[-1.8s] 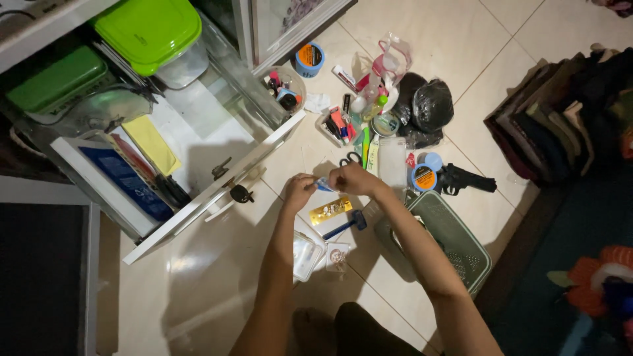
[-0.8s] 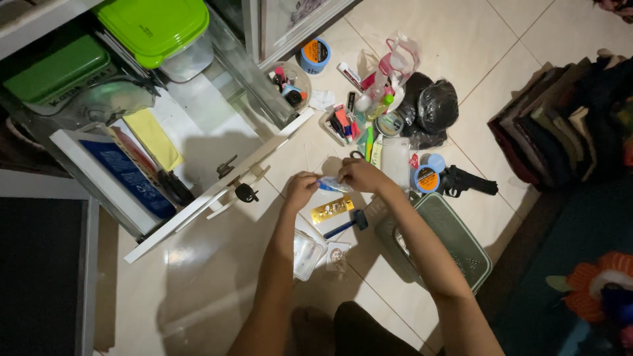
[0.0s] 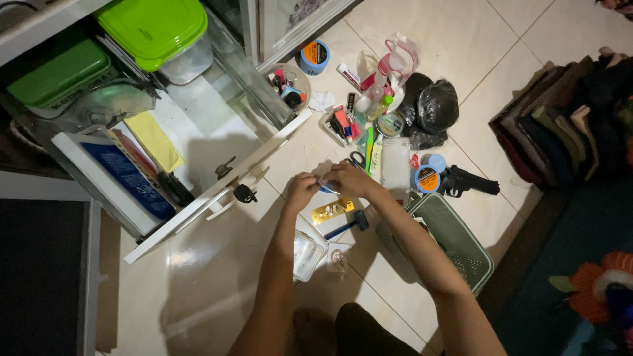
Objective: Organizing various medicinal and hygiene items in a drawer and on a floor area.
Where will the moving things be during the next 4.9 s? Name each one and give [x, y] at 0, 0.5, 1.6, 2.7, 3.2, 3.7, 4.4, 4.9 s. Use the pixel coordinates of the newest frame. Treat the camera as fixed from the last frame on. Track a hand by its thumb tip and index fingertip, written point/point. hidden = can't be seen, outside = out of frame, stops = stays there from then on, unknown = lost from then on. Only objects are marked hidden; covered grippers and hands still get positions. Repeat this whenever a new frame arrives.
white cotton swab: hidden hidden hidden [351, 158] [342, 177] hidden hidden hidden
right hand: [332, 186]/[323, 182] [340, 179]/[333, 179] [337, 160]/[341, 155] [352, 157]/[354, 157] [345, 182]/[340, 175] [340, 179]/[335, 175] [328, 156]/[331, 154] [357, 155]/[357, 152]

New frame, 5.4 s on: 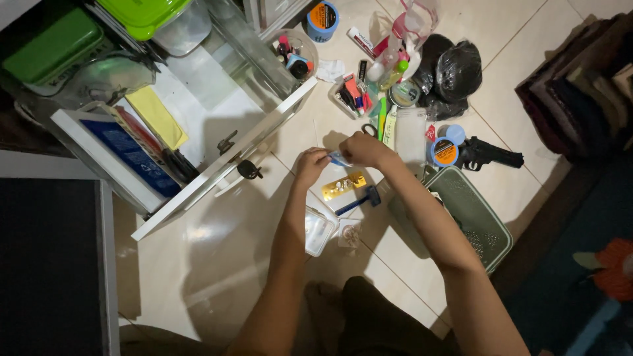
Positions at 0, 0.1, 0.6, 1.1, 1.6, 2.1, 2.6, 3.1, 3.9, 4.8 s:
blue and clear cotton swab packet: [338, 159] [339, 159] [338, 160] [343, 159] [342, 158] [339, 161] [342, 160] [340, 158] [352, 152] [232, 146]
left hand: [330, 159]/[330, 153] [329, 158]/[329, 152] [328, 159]/[330, 152] [331, 159]/[331, 154] [331, 158]/[329, 154] [330, 159]/[330, 154] [331, 159]/[329, 154] [330, 158]/[328, 151] [340, 139]/[338, 136] [207, 106]/[199, 97]
right hand: [348, 160]/[348, 157] [347, 154]/[346, 152] [316, 129]/[308, 125] [342, 127]/[342, 124] [353, 150]/[351, 148] [346, 159]/[348, 158] [350, 157]/[349, 151] [347, 164]/[348, 154] [362, 132]/[360, 132] [240, 136]/[226, 85]

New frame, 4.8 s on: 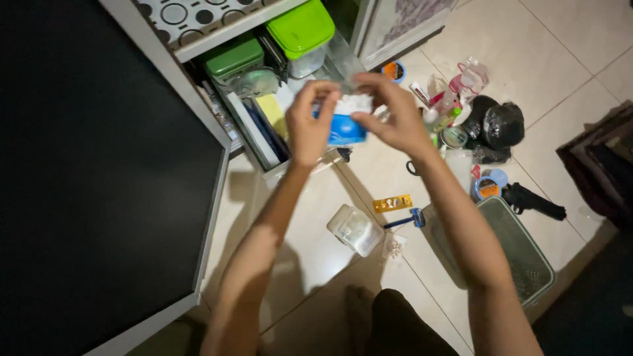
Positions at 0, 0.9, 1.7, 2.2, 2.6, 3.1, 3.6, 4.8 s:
blue and clear cotton swab packet: [345, 121] [243, 89] [250, 89] [260, 109] [267, 116] [280, 135] hidden [299, 122]
left hand: [336, 94]/[333, 87] [244, 112]/[246, 81] [253, 114]/[250, 82] [259, 103]/[262, 91] [262, 98]/[263, 93] [268, 111]/[255, 95] [275, 108]/[263, 93] [405, 191]/[407, 178]
right hand: [355, 113]/[358, 79] [262, 116]/[261, 99] [270, 120]/[270, 109] [286, 125]/[282, 122] [284, 120]/[286, 112] [301, 117]/[300, 112] [299, 124]/[300, 120] [408, 192]/[405, 185]

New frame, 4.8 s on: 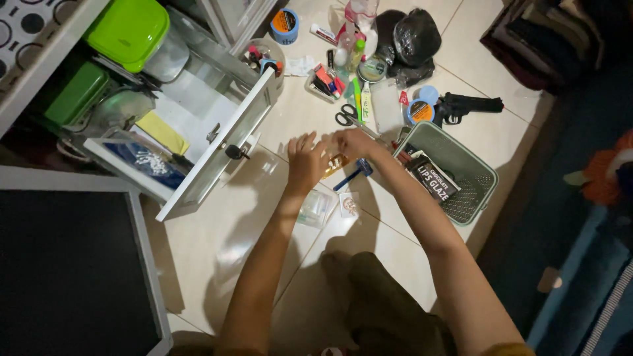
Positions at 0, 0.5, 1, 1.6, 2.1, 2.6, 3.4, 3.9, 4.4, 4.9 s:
small clear hinged plastic box: [314, 208] [316, 209] [326, 192] [327, 182] [320, 171] [316, 160] [316, 152] [313, 147] stops
left hand: [329, 155]/[326, 141] [331, 194]/[322, 189] [319, 169]/[314, 168] [319, 171]/[307, 174] [308, 165]/[306, 175] [311, 167]/[302, 170] [313, 168]/[294, 150] [332, 166]/[303, 145] [331, 164]/[306, 144] [287, 148]/[285, 143]
right hand: [340, 148]/[336, 142] [346, 166]/[345, 159] [330, 165]/[330, 161] [332, 169]/[339, 165] [331, 153]/[331, 150] [330, 158]/[328, 148] [328, 156]/[335, 151] [322, 155]/[333, 151] [325, 149]/[337, 143] [330, 154]/[333, 141]

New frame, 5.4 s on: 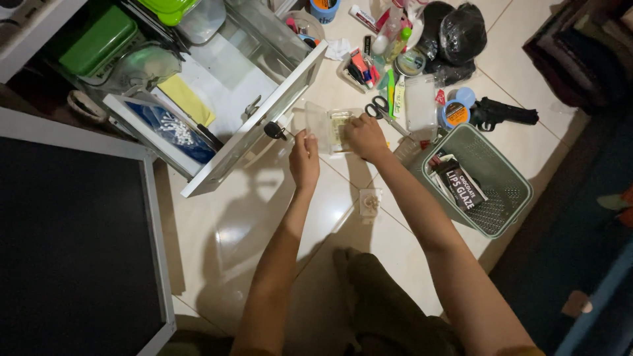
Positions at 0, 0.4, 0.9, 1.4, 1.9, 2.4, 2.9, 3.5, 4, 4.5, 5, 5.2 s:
small clear hinged plastic box: [339, 132] [342, 131] [344, 133] [335, 138] [334, 140] stops
beige printed sachet: [339, 129] [342, 125] [353, 116] [365, 115] [373, 111] [368, 128] [364, 125] [364, 125] [364, 124] [370, 126] [335, 137] [334, 138]
left hand: [313, 136]/[307, 132] [320, 144]/[323, 137] [317, 144]/[320, 139] [310, 140]/[313, 144] [306, 145]/[311, 143] [310, 145]/[312, 145] [310, 147]/[314, 148] [312, 150]/[312, 141] [307, 150]/[307, 139] [312, 144]/[312, 145] stops
right hand: [349, 137]/[348, 131] [348, 141]/[345, 125] [367, 117]/[366, 111] [378, 120]/[381, 114] [384, 114]/[383, 108] [369, 136]/[367, 123] [341, 160]/[330, 153] [371, 116]/[369, 109] [361, 144]/[374, 117] [370, 133]/[376, 124] [350, 136]/[341, 133] [348, 138]/[342, 134]

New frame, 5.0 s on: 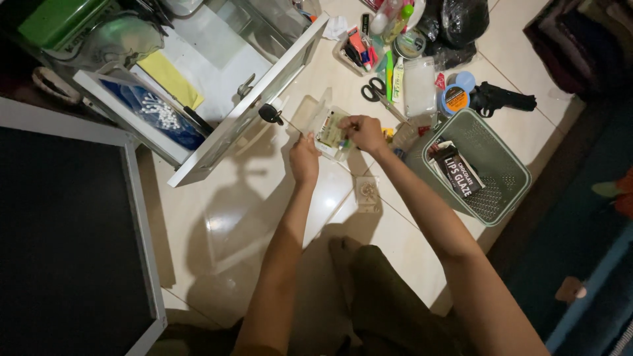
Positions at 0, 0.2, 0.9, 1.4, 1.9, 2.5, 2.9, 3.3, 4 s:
small clear packet with portrait picture: [367, 191] [367, 191] [367, 191] [379, 198] [376, 143] [386, 115] [344, 133] [350, 135] hidden
gold foil pill strip: [388, 133] [388, 133] [388, 133] [388, 133] [388, 133] [388, 133] [388, 133] [378, 136] [367, 140]
left hand: [312, 134]/[313, 138] [312, 134]/[313, 138] [315, 137]/[311, 131] [326, 142]/[319, 163] [337, 144]/[338, 132] [330, 139]/[332, 125] [326, 141]/[323, 124] [326, 144]/[326, 124] [338, 159]/[331, 134]
right hand: [349, 127]/[340, 124] [347, 129]/[340, 125] [357, 131]/[351, 125] [369, 196]/[362, 176] [374, 149]/[384, 140] [380, 117]/[384, 102] [342, 131]/[342, 121] [356, 126]/[352, 121] [367, 145]/[369, 129]

